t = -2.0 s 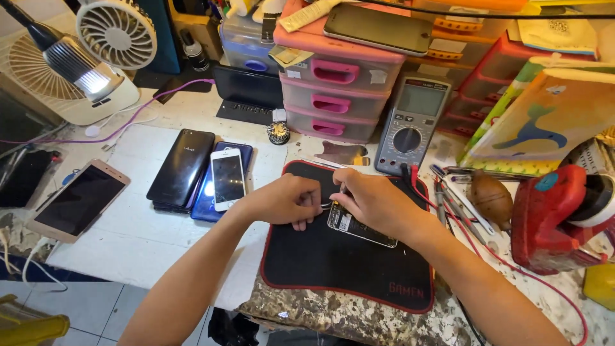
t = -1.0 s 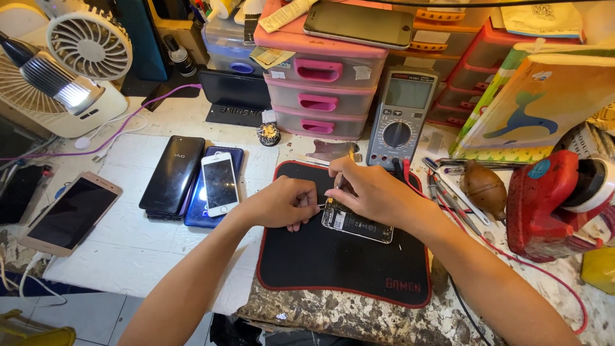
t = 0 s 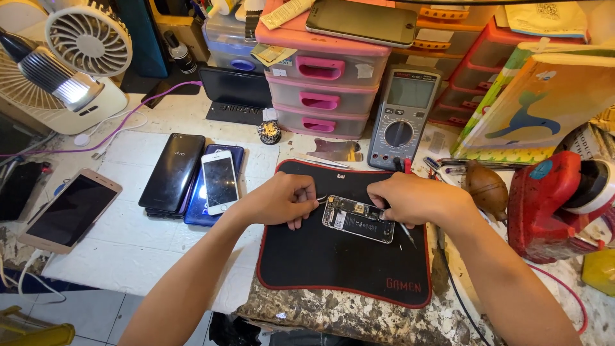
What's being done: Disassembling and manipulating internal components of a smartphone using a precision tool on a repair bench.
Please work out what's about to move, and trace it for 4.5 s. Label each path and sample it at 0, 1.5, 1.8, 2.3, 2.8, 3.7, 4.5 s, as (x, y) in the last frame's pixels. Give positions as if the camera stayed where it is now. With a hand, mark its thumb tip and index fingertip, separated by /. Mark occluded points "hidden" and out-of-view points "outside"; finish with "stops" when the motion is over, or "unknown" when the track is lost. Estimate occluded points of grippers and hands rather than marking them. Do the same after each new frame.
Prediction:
opened smartphone with exposed battery: (358, 219) (341, 197) (343, 202) (343, 200) (341, 198) (332, 192) (345, 230)
gray precision screwdriver: (400, 224) (406, 235) stops
curved metal tweezers: (318, 200) (307, 175) (308, 176) (308, 175) (307, 176) (303, 168) (278, 164)
left hand: (311, 206)/(314, 208) (317, 187)/(321, 183) (320, 188)/(323, 184) (319, 188)/(324, 184) (320, 188)/(326, 183) (308, 175)/(314, 175) (279, 171)/(278, 163)
right hand: (387, 218)/(387, 214) (332, 207)/(328, 184) (327, 183)/(317, 182) (332, 178)/(324, 187) (334, 179)/(333, 191) (323, 214)/(326, 169) (344, 208)/(344, 199)

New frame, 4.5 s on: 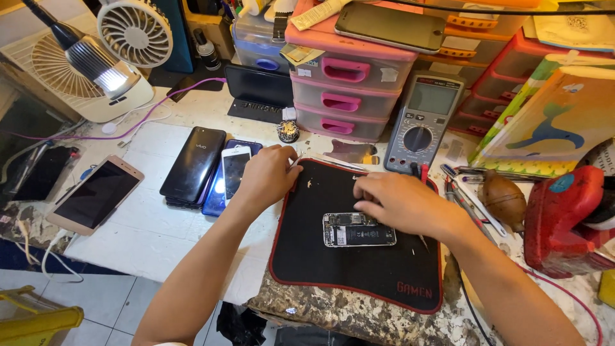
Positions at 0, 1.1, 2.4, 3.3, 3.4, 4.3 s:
gray precision screwdriver: (423, 239) (418, 214) (371, 165) (370, 166) (370, 167) (362, 168)
curved metal tweezers: (295, 161) (294, 161) (308, 182) stops
left hand: (296, 168)/(295, 160) (290, 168)/(291, 161) (301, 185)/(302, 190) (304, 183)/(304, 187) (304, 182)/(303, 186) (300, 181)/(306, 180)
right hand: (359, 207)/(359, 199) (405, 203)/(401, 191) (363, 181)/(361, 156) (363, 181)/(362, 155) (363, 181)/(361, 155) (356, 179)/(364, 156)

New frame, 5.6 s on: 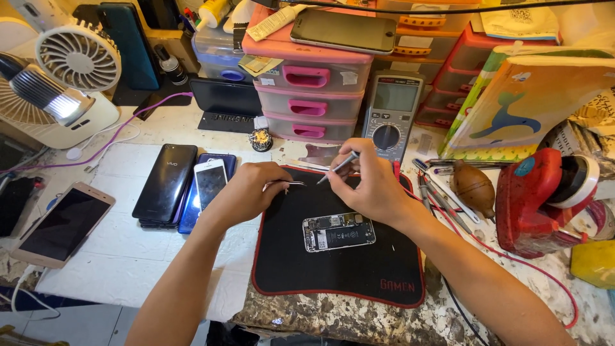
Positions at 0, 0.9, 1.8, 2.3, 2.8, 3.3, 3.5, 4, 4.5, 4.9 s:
gray precision screwdriver: (338, 167) (340, 180) (339, 179) (338, 181) (337, 174) (338, 185) (320, 181) (329, 216) (333, 209) (335, 209)
curved metal tweezers: (290, 183) (295, 184) (295, 184) (294, 184) (287, 186) (287, 220) (285, 215) (291, 218) (294, 211) (299, 212)
left hand: (284, 183)/(291, 182) (292, 184)/(306, 181) (292, 185)/(306, 181) (291, 184)/(304, 181) (279, 184)/(290, 184) (276, 227)/(282, 228) (274, 221)/(280, 223) (282, 225)/(287, 227) (283, 219)/(288, 221) (290, 219)/(293, 222)
right hand: (331, 173)/(342, 153) (327, 182)/(342, 169) (326, 184)/(339, 167) (328, 186)/(338, 168) (339, 187)/(325, 163) (345, 196)/(322, 169) (339, 200)/(313, 172) (327, 253)/(327, 211) (331, 244)/(340, 208) (329, 241)/(341, 210)

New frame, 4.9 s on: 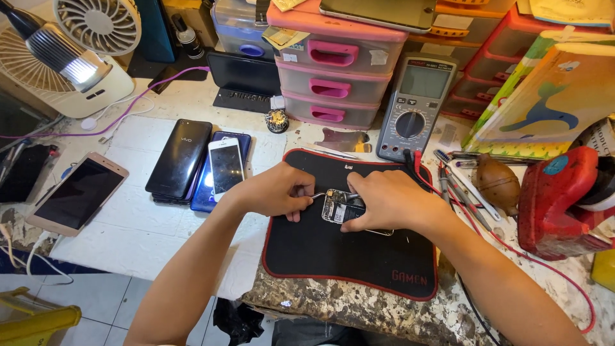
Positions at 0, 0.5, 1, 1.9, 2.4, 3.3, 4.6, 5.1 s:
gray precision screwdriver: (353, 196) (338, 194) (336, 194) hidden hidden (340, 188) (353, 183) (362, 156)
curved metal tweezers: (315, 196) (315, 193) (315, 192) (307, 196) (309, 196) (312, 187) (289, 191) (305, 170)
left hand: (305, 202)/(308, 206) (305, 203)/(311, 206) (305, 200)/(312, 202) (316, 194)/(321, 196) (318, 193)/(323, 193) (303, 196)/(306, 199) (283, 193)/(285, 194) (297, 179)/(302, 185)
right hand: (344, 228)/(359, 197) (333, 201)/(332, 186) (333, 199)/(330, 185) (334, 184)/(340, 181) (333, 182)/(339, 177) (341, 191)/(339, 184) (349, 189)/(354, 186) (360, 143)/(364, 159)

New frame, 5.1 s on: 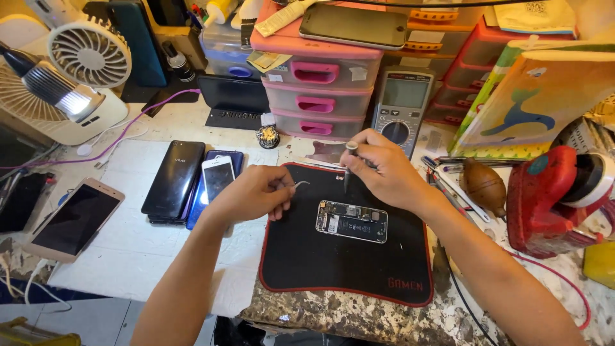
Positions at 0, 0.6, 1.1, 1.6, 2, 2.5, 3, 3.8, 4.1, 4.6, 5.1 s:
gray precision screwdriver: (349, 167) (336, 178) (335, 177) (337, 178) (346, 168) (345, 171) (342, 176) (337, 180) (334, 188) (333, 188) (338, 189)
curved metal tweezers: (296, 185) (309, 188) (303, 182) (303, 182) (299, 182) (303, 183) (302, 182) (295, 186) (282, 173) (287, 189) (296, 186)
left hand: (288, 193)/(293, 199) (301, 190)/(308, 203) (296, 187)/(302, 200) (296, 185)/(302, 198) (310, 194)/(310, 188) (316, 195)/(319, 191) (321, 195)/(322, 191) (314, 203)/(316, 192) (291, 176)/(293, 176) (296, 195)/(294, 187) (301, 190)/(302, 183)
right hand: (346, 156)/(351, 170) (330, 185)/(327, 159) (332, 187)/(330, 172) (330, 186)/(329, 172) (341, 168)/(351, 146) (338, 173)/(349, 152) (336, 178)/(345, 157) (333, 181)/(339, 160) (325, 190)/(326, 174) (323, 195)/(322, 176) (330, 193)/(330, 174)

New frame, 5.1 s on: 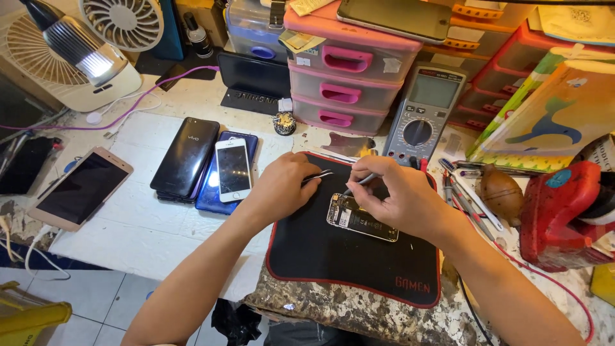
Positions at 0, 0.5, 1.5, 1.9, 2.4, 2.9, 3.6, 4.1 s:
gray precision screwdriver: (361, 184) (362, 182) (358, 187) (359, 190) (364, 187) (370, 188) (365, 184) (370, 195)
left hand: (317, 180)/(318, 173) (321, 228)/(329, 185) (331, 223)/(337, 185) (327, 220)/(335, 185) (327, 218)/(340, 182) (330, 221)/(343, 182) (328, 221)/(336, 184) (328, 221)/(336, 186)
right hand: (352, 186)/(355, 166) (354, 186)/(357, 168) (348, 191)/(347, 176) (347, 194)/(347, 178) (349, 187)/(353, 175) (356, 187)/(371, 180) (350, 181)/(364, 173) (352, 189)/(365, 186)

